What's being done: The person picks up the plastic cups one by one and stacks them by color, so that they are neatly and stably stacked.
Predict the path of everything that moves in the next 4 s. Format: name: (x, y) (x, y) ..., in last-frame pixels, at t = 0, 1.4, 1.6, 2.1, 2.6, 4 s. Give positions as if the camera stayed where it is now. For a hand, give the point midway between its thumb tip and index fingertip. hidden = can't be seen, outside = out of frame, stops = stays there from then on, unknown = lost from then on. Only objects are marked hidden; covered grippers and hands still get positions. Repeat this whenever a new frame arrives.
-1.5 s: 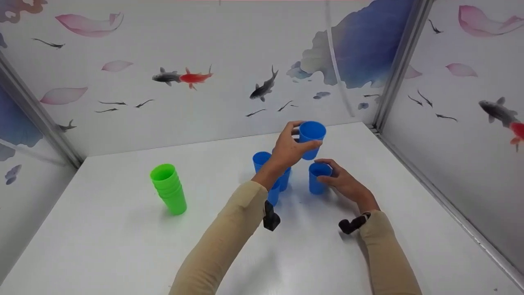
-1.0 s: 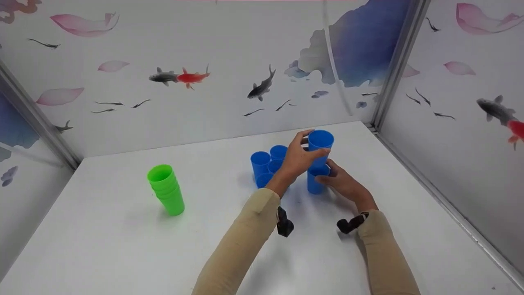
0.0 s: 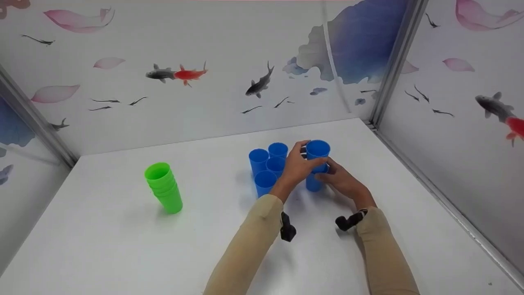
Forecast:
blue plastic cup: (317, 157) (316, 170) stops
left hand: (319, 149) (288, 144) (282, 148) (270, 159) (268, 172) (268, 166)

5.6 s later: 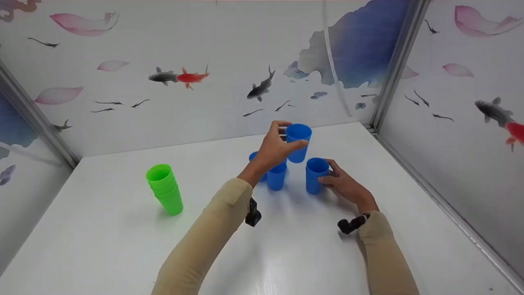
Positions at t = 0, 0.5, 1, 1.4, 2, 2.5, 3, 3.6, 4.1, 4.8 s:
blue plastic cup: (298, 143) (315, 144) (319, 151) (319, 155) (317, 167) stops
left hand: (301, 132) (319, 135) (323, 142) (322, 147) (317, 145) (297, 140) (271, 137) (257, 145) (259, 156) (261, 161)

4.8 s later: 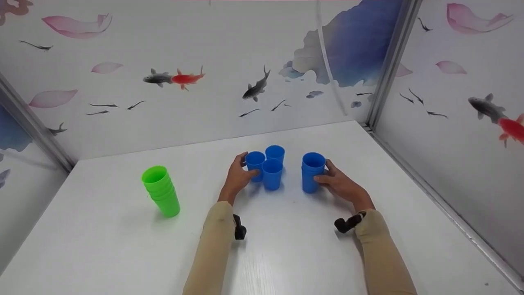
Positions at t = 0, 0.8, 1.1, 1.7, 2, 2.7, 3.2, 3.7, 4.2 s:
blue plastic cup: (255, 166) (250, 163) (241, 158) (244, 144) (247, 132) (273, 135) (300, 141) (309, 143) (314, 147)
left hand: (257, 161) (253, 159) (244, 154) (247, 140) (249, 129) (275, 130) (302, 137) (311, 139) (317, 143)

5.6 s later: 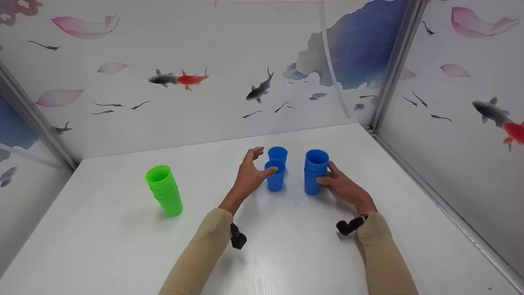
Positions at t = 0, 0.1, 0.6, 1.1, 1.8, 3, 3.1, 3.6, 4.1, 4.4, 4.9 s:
blue plastic cup: (275, 176) (275, 176) (275, 176) (275, 175) (276, 176) (281, 165) (281, 163) (285, 153) (296, 146) (299, 139) (314, 137)
left hand: (274, 158) (273, 160) (277, 170) (278, 172) (278, 172) (283, 160) (283, 159) (288, 149) (298, 142) (302, 136) (316, 134)

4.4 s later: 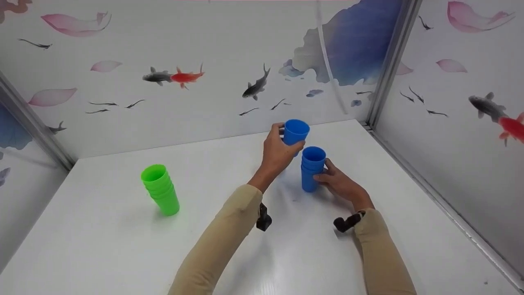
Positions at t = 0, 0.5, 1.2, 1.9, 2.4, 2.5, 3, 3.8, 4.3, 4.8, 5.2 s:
blue plastic cup: (295, 137) (310, 134) (316, 153) stops
left hand: (298, 133) (312, 131) (317, 140) (301, 136) (283, 143) (281, 145) (275, 151) (284, 152) (285, 151) (282, 146) (285, 141)

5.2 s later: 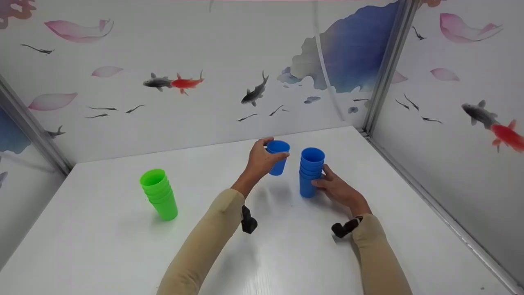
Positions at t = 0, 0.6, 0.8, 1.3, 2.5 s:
blue plastic cup: (278, 157) (290, 146) (290, 138) (305, 133) (313, 157)
left hand: (283, 146) (296, 134) (296, 127) (310, 120) (314, 140)

